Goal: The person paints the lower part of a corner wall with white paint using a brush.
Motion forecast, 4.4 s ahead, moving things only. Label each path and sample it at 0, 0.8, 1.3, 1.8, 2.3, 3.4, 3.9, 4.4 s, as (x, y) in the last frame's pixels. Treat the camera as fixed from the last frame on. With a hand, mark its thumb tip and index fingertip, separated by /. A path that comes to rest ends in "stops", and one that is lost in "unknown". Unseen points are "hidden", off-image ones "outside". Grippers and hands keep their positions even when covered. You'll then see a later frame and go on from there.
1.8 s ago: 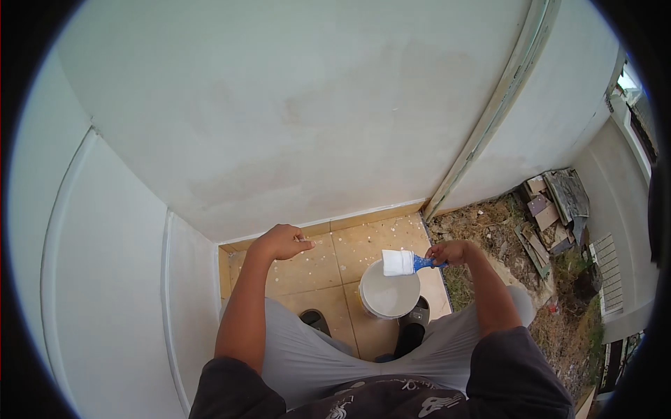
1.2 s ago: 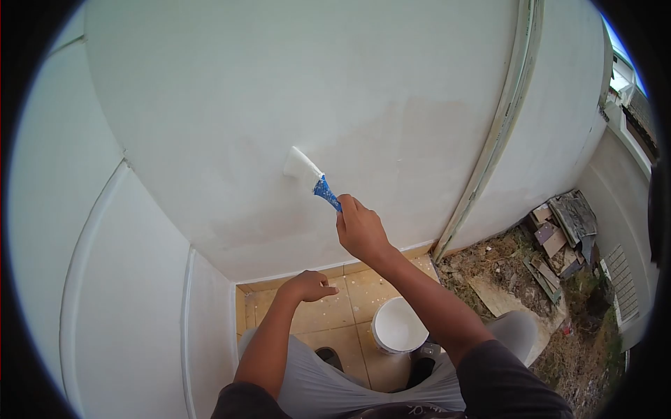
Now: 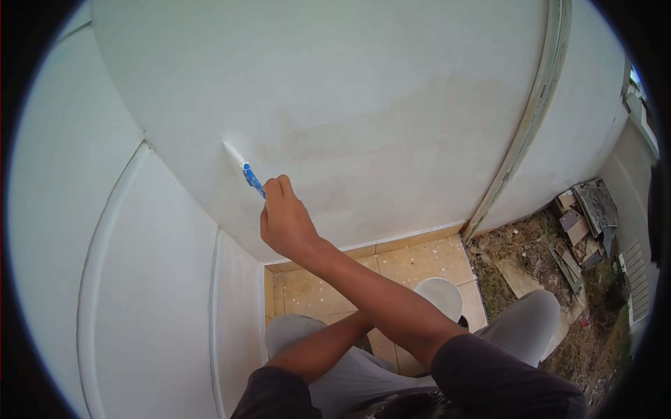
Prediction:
blue-handled paintbrush: (246, 170) (302, 152) (375, 150) (397, 155) (308, 175) (322, 170) (505, 138) (240, 163)
left hand: (409, 321)/(413, 308) (409, 327)/(415, 311) (406, 329)/(394, 319) (420, 337)/(419, 325) (415, 332)/(416, 318) (419, 332)/(417, 319) (417, 339)/(408, 328) (428, 330)/(437, 310)
right hand: (274, 208)/(274, 195) (309, 200)/(312, 190) (393, 186)/(395, 176) (392, 194)/(397, 187) (330, 210)/(330, 200) (353, 205)/(352, 195) (504, 165)/(506, 159) (262, 202)/(262, 195)

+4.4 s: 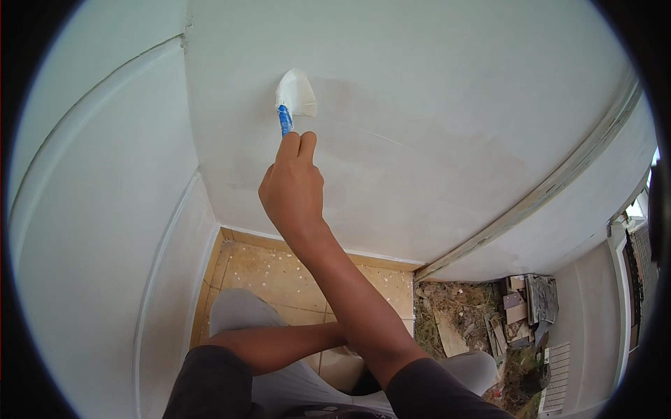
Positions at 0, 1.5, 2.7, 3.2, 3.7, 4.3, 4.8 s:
blue-handled paintbrush: (284, 112) (243, 115) (271, 128) (481, 206) (317, 159) (481, 213) (492, 207)
left hand: (371, 352)/(384, 336) (357, 343)/(376, 331) (360, 335)/(367, 328) (360, 356)/(346, 343) (364, 349)/(366, 335) (359, 353)/(347, 339) (367, 353)/(355, 340)
right hand: (285, 165)/(290, 157) (269, 164)/(270, 150) (288, 175)/(294, 162) (476, 230)/(480, 226) (316, 207)/(323, 196) (482, 238)/(485, 233) (474, 229)/(480, 228)

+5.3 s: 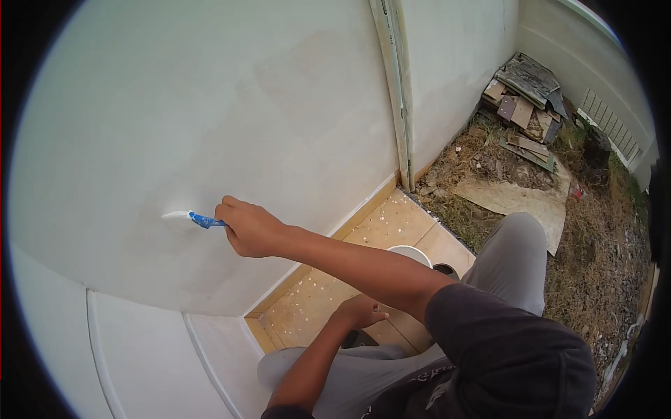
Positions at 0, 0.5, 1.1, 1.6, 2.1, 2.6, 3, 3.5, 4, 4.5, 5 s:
blue-handled paintbrush: (196, 218) (395, 66) (212, 176) (212, 150) (399, 35) (423, 172) (428, 197) (443, 188) (445, 196) (447, 204) (446, 204)
left hand: (389, 315)/(382, 303) (389, 320)/(375, 314) (390, 319)/(382, 306) (383, 319)/(369, 316) (383, 315)/(369, 309) (278, 276)/(271, 280) (276, 311)/(274, 314) (297, 291)/(288, 296) (295, 291)/(286, 294) (299, 293)/(288, 294) (305, 294)/(294, 297)
right hand: (235, 227)/(226, 224) (415, 84)/(413, 78) (239, 220)/(234, 210) (258, 144)/(252, 140) (426, 43)/(421, 41) (448, 166)/(440, 163) (440, 191)/(435, 191) (454, 183)/(451, 184) (456, 190)/(451, 188) (457, 193)/(453, 193) (458, 191)/(454, 187)

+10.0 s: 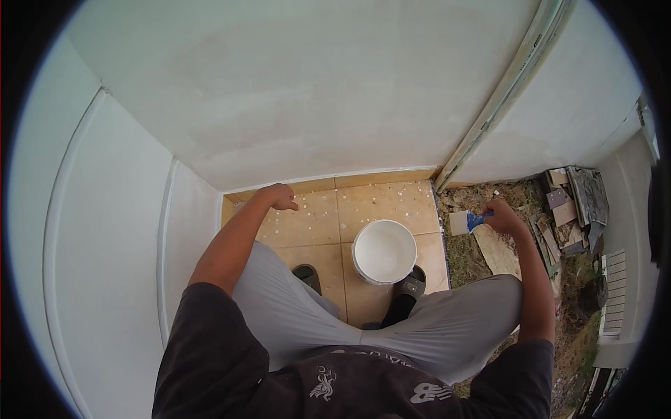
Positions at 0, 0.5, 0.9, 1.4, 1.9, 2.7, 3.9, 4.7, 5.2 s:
blue-handled paintbrush: (472, 220) (438, 212) (391, 233) (381, 248) (383, 249) (399, 243) (402, 250) (381, 227) (387, 238)
white paint bucket: (384, 252) (384, 252) (384, 252) (384, 252) (384, 252) (384, 252) (384, 253) (352, 228) (345, 224)
left hand: (298, 210)/(289, 202) (304, 207)/(295, 198) (360, 207)/(356, 189) (332, 215)/(328, 199) (344, 234)/(340, 219) (340, 240)/(332, 227) (361, 245)/(357, 232) (327, 213)/(319, 204) (322, 199)/(313, 197)
right hand: (486, 220)/(485, 215) (467, 215)/(461, 207) (406, 232)/(405, 229) (391, 248)/(392, 246) (396, 247)/(395, 245) (415, 238)/(412, 235) (421, 245)/(418, 244) (407, 226)/(402, 227) (411, 235)/(406, 236)

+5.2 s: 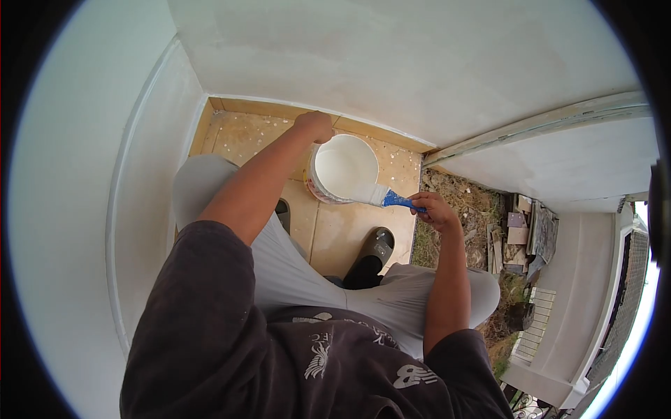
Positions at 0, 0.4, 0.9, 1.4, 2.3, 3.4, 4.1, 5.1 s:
blue-handled paintbrush: (389, 198) (393, 202) (380, 186) (368, 161) (185, 72) (320, 80) (304, 75) (204, 51)
left hand: (334, 135)/(322, 129) (358, 120)/(343, 103) (307, 71)/(289, 59) outside/(191, 11) (126, 16)/(139, 25) (137, 17)/(150, 27) (140, 13)/(153, 23) (121, 26)/(136, 33)
right hand: (415, 203)/(408, 202) (419, 205)/(413, 203) (396, 208)/(395, 198) (380, 188)/(380, 177) (183, 105)/(188, 87) (295, 102)/(308, 92) (304, 104)/(309, 93) (215, 81)/(217, 66)

